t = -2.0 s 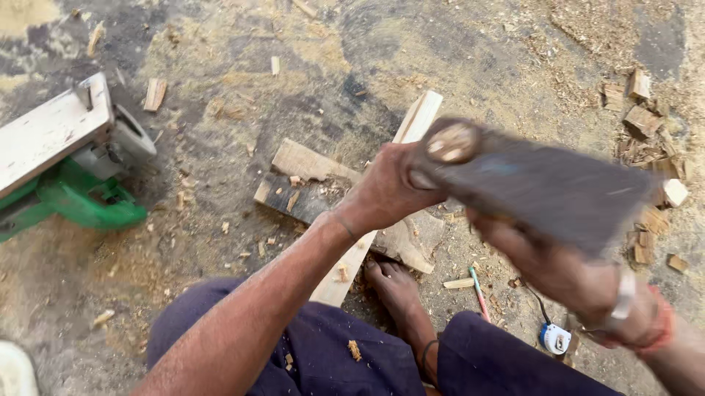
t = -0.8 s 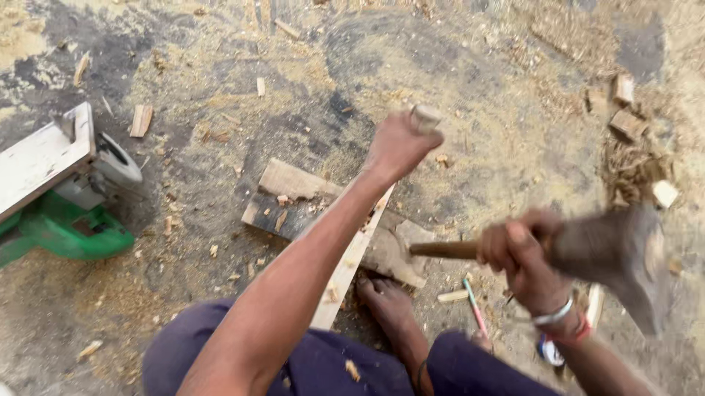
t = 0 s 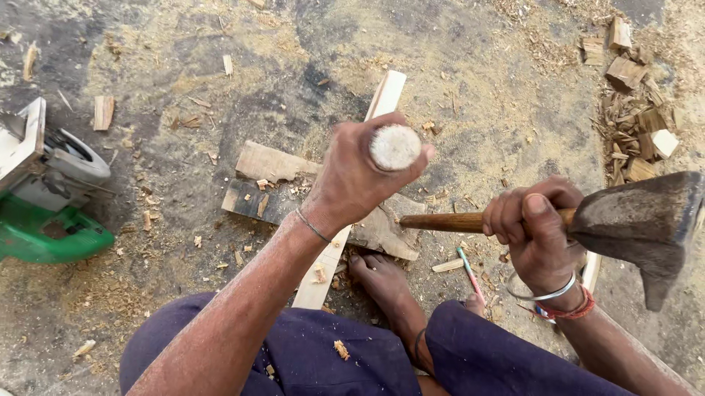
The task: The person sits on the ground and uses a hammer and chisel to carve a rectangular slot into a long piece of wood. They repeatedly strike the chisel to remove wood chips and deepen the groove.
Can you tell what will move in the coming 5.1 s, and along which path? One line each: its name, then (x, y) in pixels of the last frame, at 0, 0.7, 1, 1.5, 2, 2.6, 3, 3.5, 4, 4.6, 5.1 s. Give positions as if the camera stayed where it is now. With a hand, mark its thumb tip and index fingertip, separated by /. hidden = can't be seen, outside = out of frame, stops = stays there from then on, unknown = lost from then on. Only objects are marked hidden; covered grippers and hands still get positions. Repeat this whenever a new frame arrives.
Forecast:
adze-shaped hammer with wooden handle: (584, 222) (588, 146) (569, 169) (621, 196) (611, 197) (563, 239) (582, 229) (582, 234) (584, 220) (615, 227) (609, 227)
narrow chisel with pale-topped handle: (392, 151) (412, 162) (414, 162) (413, 165) (409, 164) (405, 115) (370, 145) (385, 146) (406, 175) (414, 159) (420, 155)
left hand: (428, 158)/(417, 147) (448, 182)/(431, 151) (447, 178)/(431, 155) (440, 182)/(428, 162) (430, 179)/(421, 161) (427, 134)/(422, 127) (417, 146)/(404, 139) (423, 156)/(413, 136) (436, 184)/(427, 167) (440, 176)/(438, 141) (444, 170)/(440, 136)
right hand: (525, 212)/(519, 225) (456, 219)/(451, 209) (395, 244)/(387, 227) (382, 252)/(374, 237) (534, 207)/(520, 204) (515, 219)/(503, 238) (533, 208)/(521, 230) (534, 209)/(519, 231) (531, 197)/(534, 227) (621, 162)/(603, 207) (371, 250)/(366, 235)

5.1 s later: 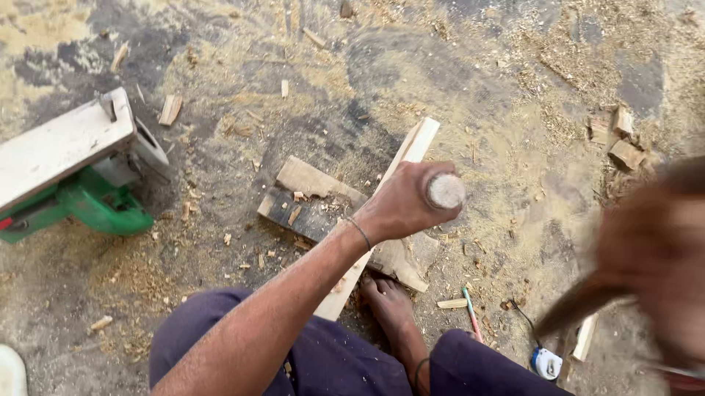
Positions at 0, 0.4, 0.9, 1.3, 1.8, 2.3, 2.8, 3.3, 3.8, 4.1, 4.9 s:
adze-shaped hammer with wooden handle: (606, 284) (507, 213) (522, 213) (567, 299) (542, 316) (501, 325) (503, 322) (516, 309) (574, 276) (494, 232) (509, 225)
narrow chisel with pale-topped handle: (442, 191) (434, 195) (413, 231) (386, 190) (343, 278) (355, 268) (357, 265) (374, 259) (411, 219) (411, 210) (422, 211)
left hand: (463, 208)/(462, 178) (456, 217)/(455, 192) (438, 227)/(434, 210) (425, 200)/(415, 191) (371, 292)/(362, 287) (384, 276)/(375, 273) (388, 274)/(380, 267) (409, 255)/(402, 252) (429, 233)/(428, 207) (434, 227)/(432, 192) (435, 228)/(439, 206)
right hand: (379, 275)/(376, 259) (488, 242)/(492, 248) (481, 240)/(486, 254) (521, 267)/(509, 281) (488, 283)/(485, 291) (356, 304)/(352, 290) (356, 302)/(352, 288) (352, 301)/(348, 291) (409, 278)/(408, 264) (475, 260)/(474, 249) (485, 244)/(484, 226)

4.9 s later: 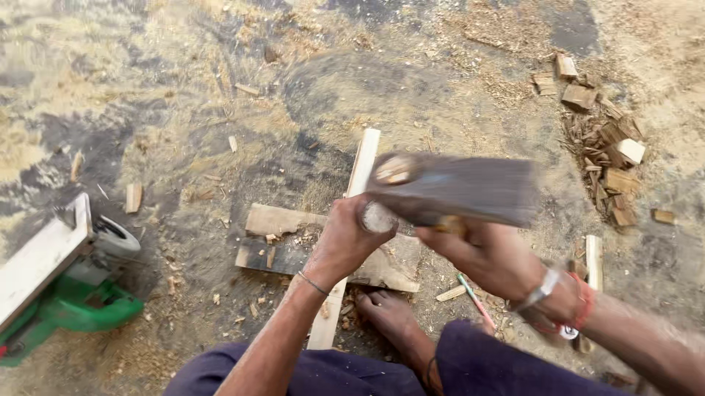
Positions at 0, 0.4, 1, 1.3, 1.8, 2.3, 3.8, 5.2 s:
adze-shaped hammer with wooden handle: (452, 207) (426, 211) (521, 263) (529, 258) (527, 265) (526, 262) (516, 180) (529, 247)
narrow chisel with pale-topped handle: (377, 217) (376, 224) (369, 243) (355, 223) (324, 225) (331, 229) (391, 210) (378, 130)
left hand: (395, 230)/(391, 207) (394, 233)/(386, 212) (394, 233)/(379, 210) (382, 217)/(365, 195) (361, 226)/(343, 200) (372, 228)/(357, 225) (409, 221)/(405, 200) (389, 154)/(390, 156)
right hand: (434, 233)/(431, 214) (420, 245)/(419, 223) (478, 251)/(476, 263) (487, 245)/(480, 264) (487, 248)/(484, 263) (485, 246)/(484, 263) (465, 217)/(471, 227) (487, 240)/(485, 255)

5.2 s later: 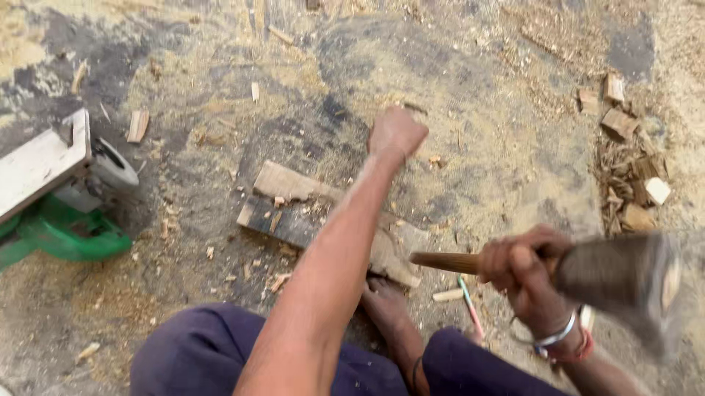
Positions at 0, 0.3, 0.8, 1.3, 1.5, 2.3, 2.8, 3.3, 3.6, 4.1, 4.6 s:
adze-shaped hammer with wooden handle: (562, 270) (567, 284) (563, 283) (556, 275) (554, 284) (561, 291) (556, 277) (564, 277) (560, 278) (542, 273) (547, 277)
narrow chisel with pale-topped handle: (412, 110) (399, 124) (389, 144) (404, 201) (399, 136) (401, 162) (382, 140) (358, 170) (379, 183) (349, 298) (380, 241)
left hand: (418, 138)/(418, 140) (418, 139)/(402, 129) (421, 140)/(411, 132) (424, 208)/(414, 196) (426, 152)/(414, 149) (419, 168)/(407, 160) (418, 139)/(408, 134) (405, 180)/(385, 176) (409, 198)/(395, 200) (382, 301)/(374, 290) (390, 260)/(394, 245)
right hand: (516, 253)/(509, 267) (533, 265)/(518, 273) (527, 261)/(513, 275) (520, 253)/(506, 266) (520, 260)/(508, 272) (522, 266)/(508, 278) (522, 255)/(508, 265) (528, 254)/(513, 270) (522, 253)/(510, 267) (507, 246)/(499, 263) (515, 253)/(503, 266)

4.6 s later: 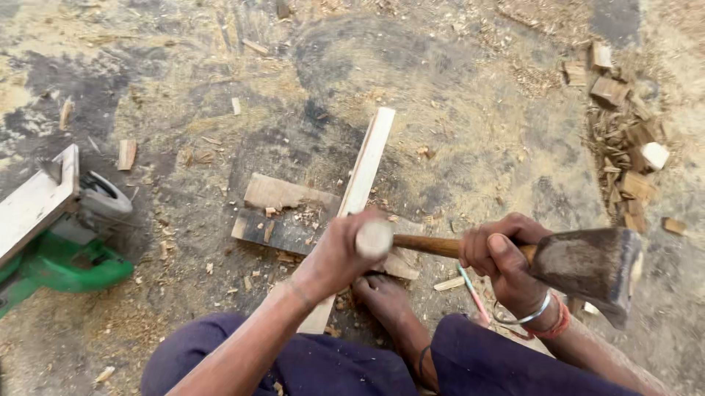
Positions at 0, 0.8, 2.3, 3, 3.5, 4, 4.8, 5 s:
adze-shaped hammer with wooden handle: (534, 256) (545, 257) (542, 257) (536, 277) (402, 232) (437, 259) stops
narrow chisel with pale-topped handle: (372, 239) (377, 270) (214, 216) hidden hidden hidden (206, 215) (206, 215)
wide chisel with reddish-brown handle: hidden hidden hidden outside outside outside (490, 194) (343, 178)
long pale wood strip with slot: (349, 215) (349, 215) (349, 215) (344, 212) (339, 205) (334, 198) (349, 227) (349, 227)
left hand: (384, 256)/(386, 241) (394, 261)/(393, 253) (236, 182)/(211, 146) (349, 297)/(348, 276) unknown
right hand: (500, 236)/(492, 250) (509, 237)/(497, 252) (501, 238)/(494, 250) (400, 278)/(400, 268) (386, 236)/(389, 255) (457, 271)/(450, 269) (443, 210)/(445, 182) (400, 229)/(399, 190)

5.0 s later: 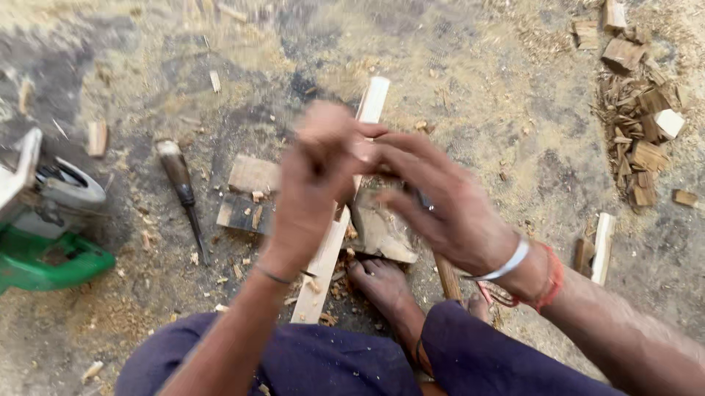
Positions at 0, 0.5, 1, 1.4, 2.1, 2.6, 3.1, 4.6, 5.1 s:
adze-shaped hammer with wooden handle: (438, 253) (441, 224) (439, 224) (438, 226) (438, 225) (439, 225) (446, 211) (500, 166) (502, 172)
wide chisel with reddish-brown handle: (331, 148) (281, 127) (307, 130) (309, 127) (310, 126) (311, 128) (333, 155) (369, 160) (355, 144)
left hand: (364, 140)/(368, 131) (255, 113)/(276, 85) (353, 119)/(341, 123) (352, 117)/(344, 136) (355, 116)/(346, 133) (355, 119)/(348, 133) (377, 148)/(368, 145) (407, 169)/(395, 161) (395, 147)/(381, 156)
right hand: (397, 205)/(395, 162) (443, 231)/(432, 240) (436, 222)/(429, 231) (433, 223)/(427, 234) (434, 223)/(427, 234) (435, 223)/(429, 235) (443, 201)/(441, 220) (463, 205)/(468, 201) (478, 202)/(497, 220)

